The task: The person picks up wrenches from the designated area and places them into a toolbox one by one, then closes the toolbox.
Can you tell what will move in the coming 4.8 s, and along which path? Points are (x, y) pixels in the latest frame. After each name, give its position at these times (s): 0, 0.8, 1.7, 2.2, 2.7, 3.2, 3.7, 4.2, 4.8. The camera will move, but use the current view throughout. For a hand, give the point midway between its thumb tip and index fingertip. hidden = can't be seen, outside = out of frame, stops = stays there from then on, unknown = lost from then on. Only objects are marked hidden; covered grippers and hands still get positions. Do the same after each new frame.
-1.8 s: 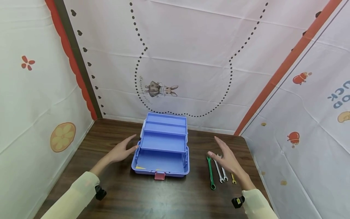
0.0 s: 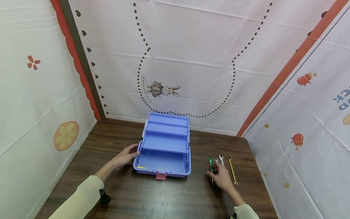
green wrench: (212, 171) (210, 169) (208, 169) (208, 168) (209, 169) (209, 169) (210, 168) (207, 161) (197, 151)
right hand: (208, 169) (208, 169) (207, 170) (207, 171) (207, 171) (207, 170) (207, 168) (203, 162) (193, 151)

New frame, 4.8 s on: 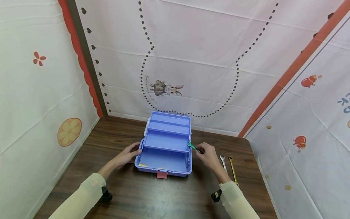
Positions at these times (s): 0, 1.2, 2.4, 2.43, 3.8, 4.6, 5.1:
green wrench: (199, 151) (180, 142) (168, 143) (168, 143) (167, 146) (171, 147) (171, 147)
right hand: (194, 151) (175, 143) (163, 144) (163, 144) (163, 144) (174, 140) (190, 144)

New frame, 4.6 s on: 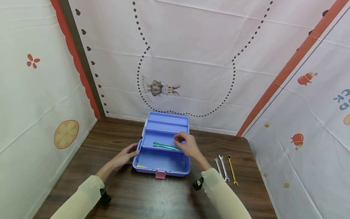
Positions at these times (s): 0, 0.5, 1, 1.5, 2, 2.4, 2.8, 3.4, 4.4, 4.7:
right hand: (172, 140) (188, 144) (201, 147) (208, 151) (214, 156) (216, 160) (216, 164) (214, 165) (212, 168) (212, 169)

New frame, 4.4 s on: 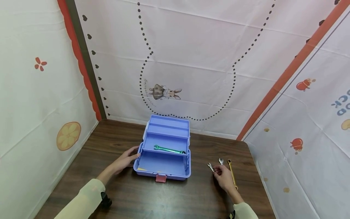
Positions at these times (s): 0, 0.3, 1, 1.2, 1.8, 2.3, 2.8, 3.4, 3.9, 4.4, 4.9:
small silver wrench: (215, 172) (215, 172) (216, 172) (216, 173) (214, 170) (208, 164) (201, 154) (195, 149) (187, 145) (179, 143) (173, 144)
right hand: (213, 172) (213, 172) (213, 173) (213, 173) (212, 171) (205, 163) (198, 154) (191, 148) (183, 145) (175, 143) (169, 144)

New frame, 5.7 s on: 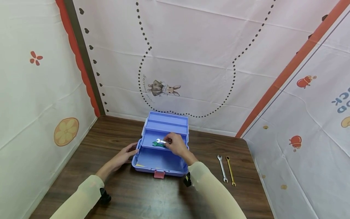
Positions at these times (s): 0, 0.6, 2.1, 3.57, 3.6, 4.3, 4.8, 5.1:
right hand: (161, 143) (161, 144) (184, 145) (219, 160) (219, 160) (221, 166) stops

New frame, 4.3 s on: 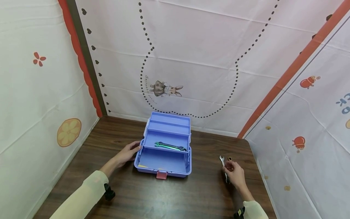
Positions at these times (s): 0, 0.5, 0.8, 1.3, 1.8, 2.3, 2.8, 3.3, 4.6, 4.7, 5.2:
large silver wrench: (225, 169) (225, 168) (224, 168) (223, 167) (222, 167) (223, 168) (224, 168) (224, 167) (205, 153) (204, 152) (196, 150)
right hand: (223, 167) (223, 167) (222, 167) (222, 168) (221, 168) (221, 169) (221, 169) (221, 168) (202, 153) (200, 152) (192, 148)

